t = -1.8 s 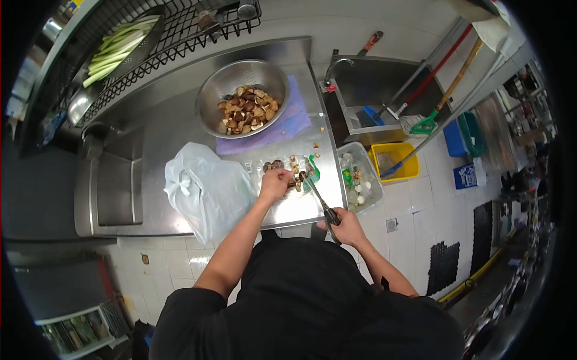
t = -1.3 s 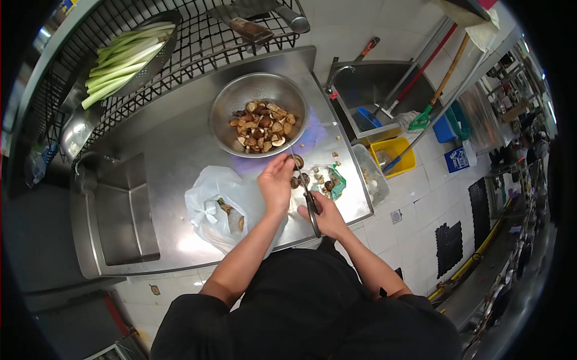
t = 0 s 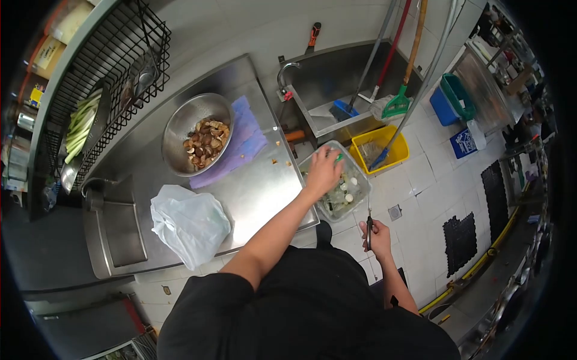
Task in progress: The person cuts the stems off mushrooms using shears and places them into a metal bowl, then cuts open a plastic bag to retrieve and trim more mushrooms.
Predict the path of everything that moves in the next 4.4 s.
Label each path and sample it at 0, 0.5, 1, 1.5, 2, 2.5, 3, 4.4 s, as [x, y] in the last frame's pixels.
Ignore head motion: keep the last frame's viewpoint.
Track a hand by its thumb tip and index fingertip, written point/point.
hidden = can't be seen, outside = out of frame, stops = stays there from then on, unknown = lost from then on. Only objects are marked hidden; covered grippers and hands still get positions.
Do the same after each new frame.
black-handled kitchen shears: [370, 219] [383, 218] [380, 209] [380, 212] [376, 223] [376, 255] [432, 246] [436, 240]
torn clear and green wrapper with mushroom trimmings: [335, 160] [328, 181] stops
left hand: [341, 165]/[338, 151] [292, 159]/[286, 152] [319, 158]/[320, 151] [295, 151]/[295, 144] [279, 153]/[279, 150] [304, 193]/[302, 186] [309, 217]/[308, 200] [280, 221]/[280, 212]
right hand: [360, 221]/[363, 223] [374, 222]/[377, 226] [372, 215]/[375, 218] [371, 217]/[374, 221] [365, 234]/[375, 231] [365, 268]/[370, 262] [420, 244]/[430, 237] [430, 239]/[437, 234]

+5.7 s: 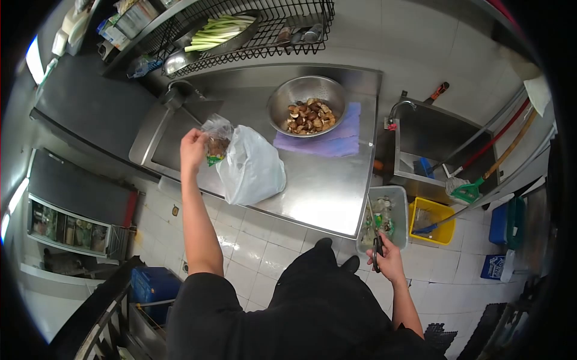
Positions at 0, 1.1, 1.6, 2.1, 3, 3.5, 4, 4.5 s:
black-handled kitchen shears: [376, 237] [322, 223] [314, 208] [327, 217] [314, 158] [326, 156] [330, 159] [325, 163]
clear and green mushroom packet: [216, 142] [318, 185] [314, 186] [311, 190] [311, 178] [316, 180] [312, 182] [312, 187]
left hand: [204, 133]/[205, 137] [315, 190]/[317, 188] [304, 193]/[307, 192] [305, 182]/[305, 181] [308, 172]/[306, 170] [310, 168]/[309, 166] [315, 176]/[314, 175] [319, 172]/[318, 170]
right hand: [367, 251]/[377, 230] [323, 228]/[317, 228] [318, 216]/[310, 211] [338, 229]/[325, 227] [316, 174]/[323, 164] [326, 175]/[337, 164] [319, 173]/[328, 166] [323, 180]/[328, 171]

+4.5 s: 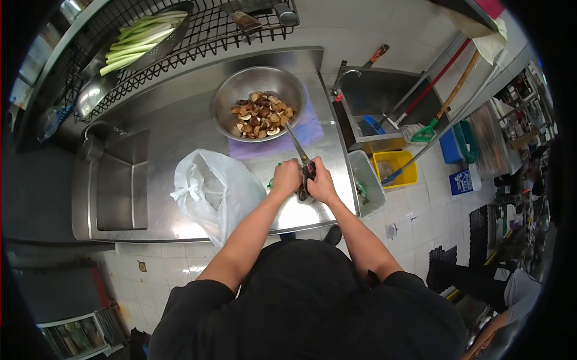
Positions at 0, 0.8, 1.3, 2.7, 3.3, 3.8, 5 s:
black-handled kitchen shears: [304, 157] [304, 160] [306, 161] [320, 197] [295, 160] [297, 157] [291, 161]
clear and green mushroom packet: [299, 187] [302, 184] [299, 185] [291, 166] [291, 188] [295, 188] [287, 177]
left hand: [299, 169]/[296, 167] [294, 177]/[293, 173] [296, 177]/[294, 176] [280, 163]/[279, 165] [283, 173]/[283, 173] [291, 181]/[287, 178] [281, 171]/[277, 169]
right hand: [309, 176]/[311, 164] [313, 179]/[317, 166] [300, 180]/[308, 169] [335, 196]/[311, 210] [294, 176]/[301, 166] [304, 177]/[310, 163] [296, 175]/[302, 161]

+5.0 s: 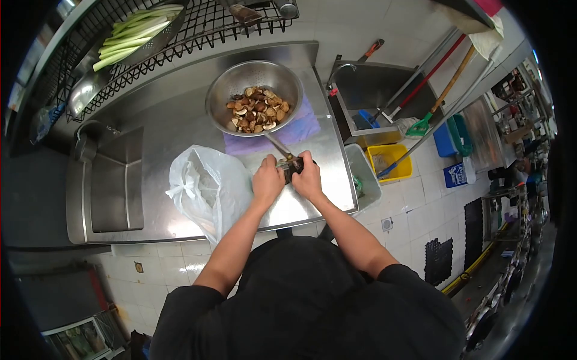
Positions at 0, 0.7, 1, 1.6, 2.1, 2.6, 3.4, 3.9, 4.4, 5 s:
black-handled kitchen shears: [288, 156] [338, 166] [351, 179] [322, 169] [352, 182] [351, 194] [344, 198] [298, 141] [284, 122] [300, 119]
brown shiitake mushroom: hidden hidden hidden hidden hidden [308, 174] [305, 176] [276, 117] [255, 103] [241, 107]
left hand: [278, 166]/[274, 163] [254, 164]/[255, 164] [263, 166]/[260, 167] [282, 147]/[279, 152] [311, 177]/[311, 163] [304, 166]/[306, 163] [304, 172]/[303, 170] [278, 115]/[270, 104] [254, 101]/[249, 95] [246, 102]/[238, 100]
right hand: [294, 170]/[300, 155] [332, 179]/[337, 173] [337, 180]/[342, 176] [332, 182]/[337, 168] [352, 201]/[356, 181] [362, 211]/[362, 187] [345, 213]/[345, 198] [297, 156]/[295, 144] [285, 134]/[284, 126] [295, 130]/[296, 128]

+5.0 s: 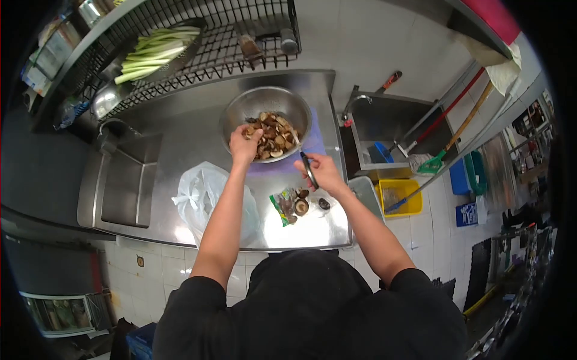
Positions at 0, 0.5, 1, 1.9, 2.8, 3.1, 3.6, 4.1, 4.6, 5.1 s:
black-handled kitchen shears: [301, 151] [335, 218] [337, 228] [337, 234] [294, 166] [288, 160] [327, 183] [338, 230] [329, 230] [325, 233]
brown shiitake mushroom: [301, 206] [305, 202] [308, 198] [299, 201] [266, 135] [264, 134] hidden hidden hidden hidden
left hand: [255, 128]/[248, 125] [300, 205]/[302, 197] [302, 196]/[299, 190] [294, 198]/[293, 196] [262, 132]/[261, 129] [262, 130]/[261, 127] [307, 194]/[308, 194] [303, 197]/[307, 185] [295, 193]/[304, 185] [296, 195]/[304, 192]
right hand: [294, 162]/[298, 160] [332, 232]/[336, 223] [342, 245]/[348, 225] [335, 246]/[336, 236] [288, 174]/[290, 170] [283, 172]/[285, 166] [316, 185]/[325, 176] [332, 244]/[341, 229] [332, 247]/[337, 225] [333, 246]/[331, 228]

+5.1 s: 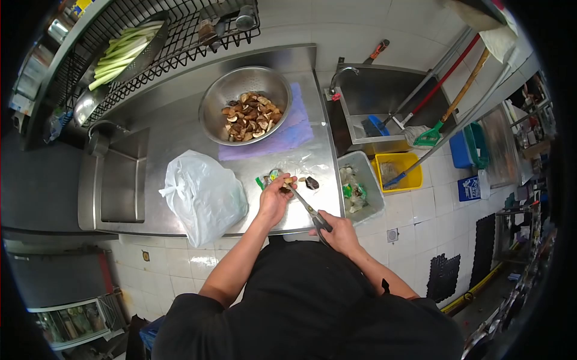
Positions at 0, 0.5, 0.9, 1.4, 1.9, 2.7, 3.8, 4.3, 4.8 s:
black-handled kitchen shears: [313, 213] [322, 225] [307, 206] [278, 143] [319, 203] [322, 212] [325, 218] [286, 176] [298, 156]
brown shiitake mushroom: [288, 185] [284, 186] [282, 169] [243, 116] hidden hidden hidden hidden hidden
brown shiitake mushroom: hidden hidden hidden hidden hidden [291, 185] [280, 186] [262, 145] hidden
left hand: [280, 176]/[289, 172] [286, 181]/[286, 181] [282, 172]/[279, 158] [236, 107]/[238, 107] [284, 180]/[285, 176] [286, 189]/[292, 179] [281, 189]/[281, 181] [260, 149]/[251, 138] [265, 151]/[265, 147]
right hand: [322, 228]/[320, 208] [316, 232]/[318, 221] [301, 219]/[304, 204] [273, 153]/[281, 147] [317, 214]/[319, 207] [320, 221]/[322, 220] [321, 235]/[325, 221] [281, 192]/[283, 176] [292, 166]/[295, 161]

